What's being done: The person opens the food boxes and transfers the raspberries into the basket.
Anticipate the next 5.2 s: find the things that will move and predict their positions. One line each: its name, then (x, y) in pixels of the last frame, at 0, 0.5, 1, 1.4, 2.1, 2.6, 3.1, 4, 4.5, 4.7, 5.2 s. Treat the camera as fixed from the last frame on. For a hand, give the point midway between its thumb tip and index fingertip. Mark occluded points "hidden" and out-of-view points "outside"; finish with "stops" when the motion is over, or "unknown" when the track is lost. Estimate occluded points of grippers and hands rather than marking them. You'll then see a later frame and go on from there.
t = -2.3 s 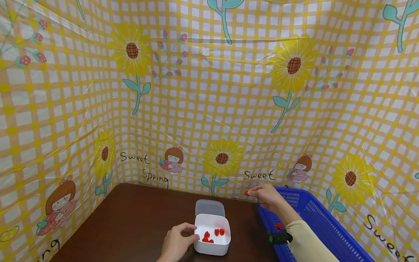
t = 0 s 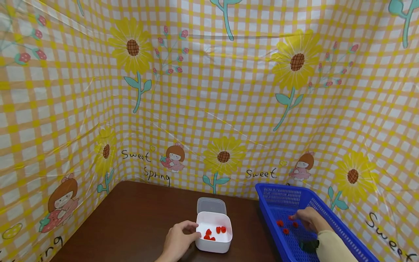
red raspberry: (219, 229) (219, 229) (219, 229) (219, 229) (219, 229) (219, 229) (219, 229) (219, 229) (215, 229) (214, 228) (208, 225)
right hand: (306, 217) (302, 211) (285, 199) (268, 194) (242, 208) (232, 216) (230, 218) (229, 222) (230, 222) (229, 222) (224, 223)

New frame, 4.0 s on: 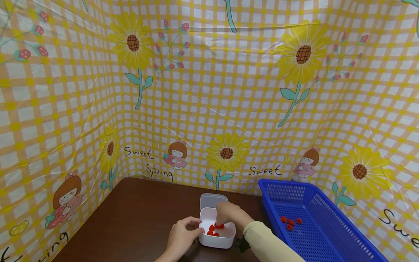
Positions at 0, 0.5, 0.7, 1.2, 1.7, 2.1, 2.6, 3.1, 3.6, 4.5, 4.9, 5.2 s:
red raspberry: (217, 226) (216, 225) (215, 225) (209, 221) (205, 219) (202, 220) (201, 221) (201, 223) (201, 222) (206, 213) (216, 202) (229, 194)
right hand: (231, 219) (231, 219) (230, 219) (225, 220) (220, 222) (215, 221) (214, 222) (213, 222) (213, 222) (218, 211) (227, 201) (241, 193)

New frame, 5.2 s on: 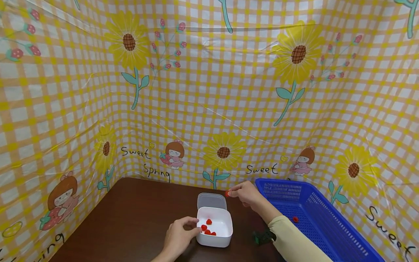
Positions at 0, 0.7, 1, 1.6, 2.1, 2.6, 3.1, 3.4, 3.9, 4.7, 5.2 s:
red raspberry: (227, 194) (258, 186) (270, 189) (285, 201) (287, 207) (275, 209) stops
right hand: (238, 192) (268, 184) (281, 188) (299, 202) (303, 204) (292, 198) (266, 189) (255, 191) (240, 196) (223, 209) (220, 215)

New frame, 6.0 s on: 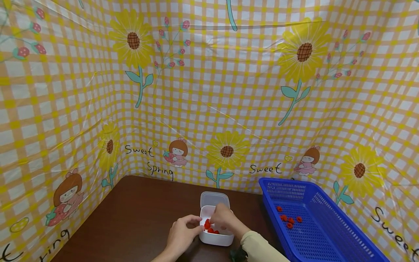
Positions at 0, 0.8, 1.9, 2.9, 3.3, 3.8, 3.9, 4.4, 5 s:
red raspberry: (208, 222) (205, 221) (205, 222) (213, 208) (224, 200) (241, 191) (244, 191) (265, 190) (285, 200)
right hand: (223, 221) (219, 222) (219, 220) (226, 206) (236, 198) (254, 189) (256, 188) (277, 188) (301, 200)

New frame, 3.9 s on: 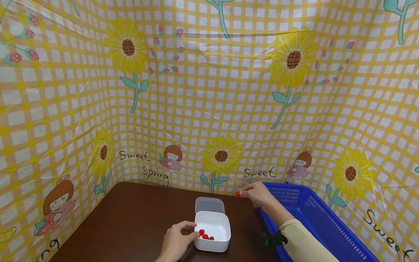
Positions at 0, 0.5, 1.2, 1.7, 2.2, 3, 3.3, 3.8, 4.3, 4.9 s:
red raspberry: (238, 194) (259, 193) (278, 203) (283, 211) (288, 219) stops
right hand: (250, 192) (271, 191) (294, 203) unknown

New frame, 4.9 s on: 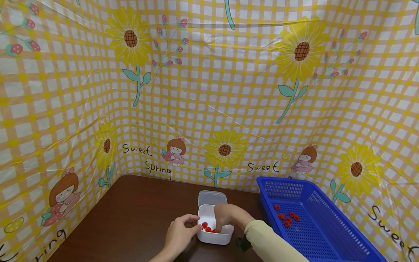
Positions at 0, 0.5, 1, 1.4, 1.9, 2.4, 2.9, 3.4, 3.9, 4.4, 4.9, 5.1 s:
red raspberry: (215, 231) (212, 228) (210, 226) (208, 224) (207, 222) (206, 221) (206, 221) (206, 221) (207, 221) (208, 219) (208, 212) (214, 206)
right hand: (230, 227) (228, 226) (228, 227) (225, 226) (224, 223) (220, 222) (218, 222) (218, 221) (217, 220) (218, 219) (220, 211) (224, 204)

